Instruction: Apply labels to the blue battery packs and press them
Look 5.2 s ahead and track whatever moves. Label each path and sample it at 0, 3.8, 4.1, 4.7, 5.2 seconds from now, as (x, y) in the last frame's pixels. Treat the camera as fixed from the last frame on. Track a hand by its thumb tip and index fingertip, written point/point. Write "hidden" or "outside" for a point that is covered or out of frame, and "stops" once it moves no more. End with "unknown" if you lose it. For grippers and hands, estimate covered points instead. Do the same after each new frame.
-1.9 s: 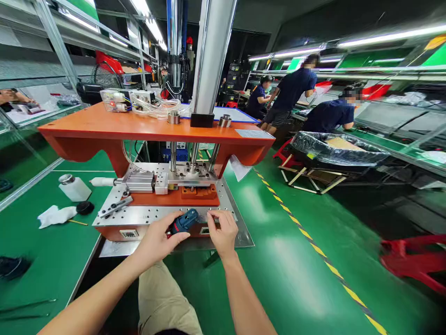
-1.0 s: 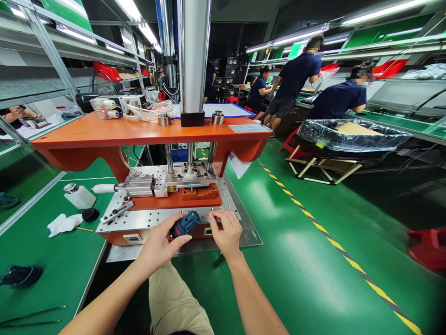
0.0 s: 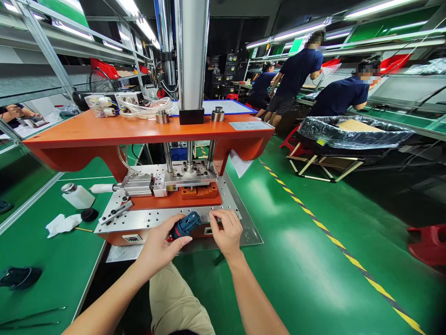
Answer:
blue battery pack: (20, 277) (20, 277) (20, 277) (13, 279) outside
white wiping cloth: (63, 224) (67, 224) (56, 225) (51, 219) (47, 214)
right hand: (214, 214)/(210, 214) (50, 224)/(60, 222) (43, 219)/(48, 223) (68, 186)/(68, 188) (58, 187)/(68, 191)

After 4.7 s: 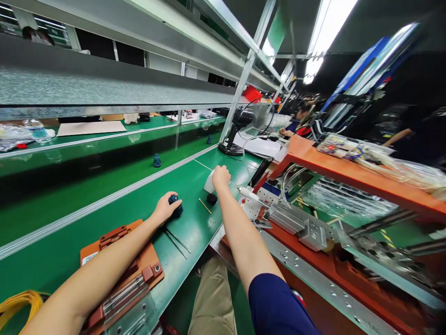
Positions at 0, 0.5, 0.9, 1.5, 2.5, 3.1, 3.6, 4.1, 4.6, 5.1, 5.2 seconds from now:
blue battery pack: (175, 205) (142, 205) (133, 216) (127, 245) (129, 256) (126, 260) (127, 258) (132, 257) (135, 255) (146, 250) (146, 253)
white wiping cloth: (198, 183) (199, 178) (201, 174) (156, 243) (162, 236) (144, 250) (152, 245) (148, 248) (166, 230) (187, 207) (204, 209)
left hand: (185, 199)/(179, 195) (129, 193)/(141, 186) (116, 207)/(134, 195) (121, 220)/(131, 226) (127, 226)/(133, 234) (129, 230)/(132, 241) (128, 228)/(131, 239) (136, 229)/(135, 239) (137, 225)/(138, 234) (145, 224)/(150, 225) (144, 227)/(147, 230)
right hand: (218, 170)/(214, 170) (212, 167)/(212, 172) (201, 172)/(199, 170) (156, 261)/(135, 263) (165, 251)/(150, 250) (148, 266)/(127, 268) (156, 259)/(138, 261) (153, 264)/(134, 265) (172, 235)/(162, 231) (189, 206)/(189, 199) (179, 215)/(179, 201)

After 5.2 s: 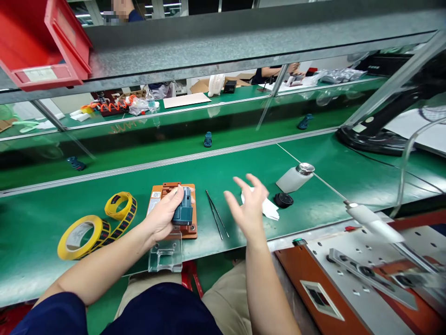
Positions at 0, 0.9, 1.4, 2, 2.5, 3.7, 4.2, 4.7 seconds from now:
blue battery pack: (183, 207) (169, 199) stops
black tweezers: (216, 214) (216, 214) (216, 209) (232, 197) (165, 193) (194, 176) (196, 179) (196, 180)
yellow label strip roll: (107, 224) (107, 224) (107, 224) (104, 228) (101, 235) (99, 226) (104, 226) (104, 226)
clear hinged jig cover: (165, 255) (170, 260) (174, 210) (178, 212) stops
left hand: (186, 185)/(192, 191) (139, 262)/(153, 256) (151, 204)/(158, 203) (128, 199)/(128, 195) (112, 212)/(114, 209) (137, 202)/(137, 198) (167, 235)/(172, 218) (167, 233)/(170, 218)
right hand: (226, 192)/(232, 179) (170, 210)/(169, 189) (209, 214)/(221, 203) (225, 204)/(229, 199) (144, 199)/(149, 195) (178, 183)/(182, 185) stops

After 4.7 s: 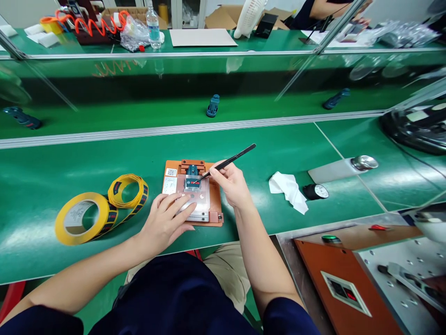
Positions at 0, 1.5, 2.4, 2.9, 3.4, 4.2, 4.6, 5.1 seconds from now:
blue battery pack: (193, 178) (193, 178) (191, 179) (186, 184) (210, 195) (201, 193) (244, 194) (273, 224)
black tweezers: (229, 161) (240, 192) stops
clear hinged jig cover: (194, 194) (194, 242) (193, 242) (190, 246) (190, 246) (190, 246) (190, 246) hidden
left hand: (191, 223)/(195, 206) (190, 252)/(199, 245) (185, 247)/(198, 242) (178, 178)/(177, 159) (215, 187)/(215, 169) (207, 175)/(202, 188) (213, 124)/(212, 117) (223, 104)/(218, 100)
right hand: (211, 169)/(211, 169) (209, 193)/(197, 185) (202, 179)/(192, 175) (183, 204)/(189, 182) (218, 196)/(220, 200) (194, 208)/(194, 196) (239, 207)/(241, 193) unknown

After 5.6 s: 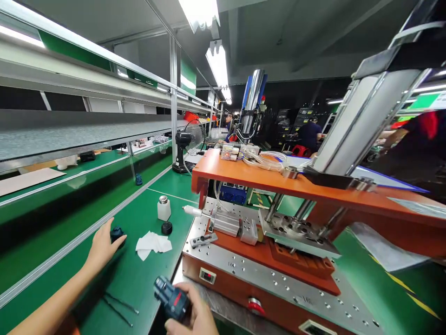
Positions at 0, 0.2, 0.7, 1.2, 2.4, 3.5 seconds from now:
blue battery pack: hidden hidden hidden hidden (292, 243) outside
blue battery pack: (172, 299) (190, 277) (213, 273) (243, 274) (262, 273) (285, 245)
left hand: (125, 234)/(118, 222) (155, 262)/(151, 259) (236, 290)/(227, 278) (272, 284)/(263, 271) (287, 288)/(278, 263) (206, 232)/(200, 220)
right hand: (163, 324)/(172, 289) (184, 300)/(191, 267) (216, 294)/(227, 264) (291, 329)/(291, 287) (300, 254)/(294, 243) outside

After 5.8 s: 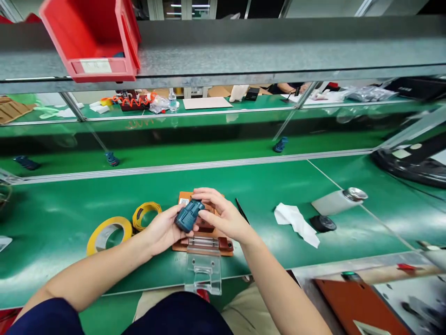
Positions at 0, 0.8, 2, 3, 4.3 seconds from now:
blue battery pack: (189, 215) (204, 209) stops
black tweezers: (242, 210) (242, 210) (245, 223) (276, 207) (234, 189)
yellow label strip roll: (130, 227) (130, 227) (128, 228) (131, 230) (125, 234)
clear hinged jig cover: (203, 273) (203, 273) (204, 221) stops
left hand: (188, 203)/(198, 210) (184, 287)/(188, 269) (129, 244)/(124, 230) (157, 192)/(157, 185) (162, 199)/(153, 189)
right hand: (198, 215)/(191, 202) (200, 223)/(197, 198) (243, 232)/(248, 222) (262, 222)/(261, 214) (216, 195)/(220, 195)

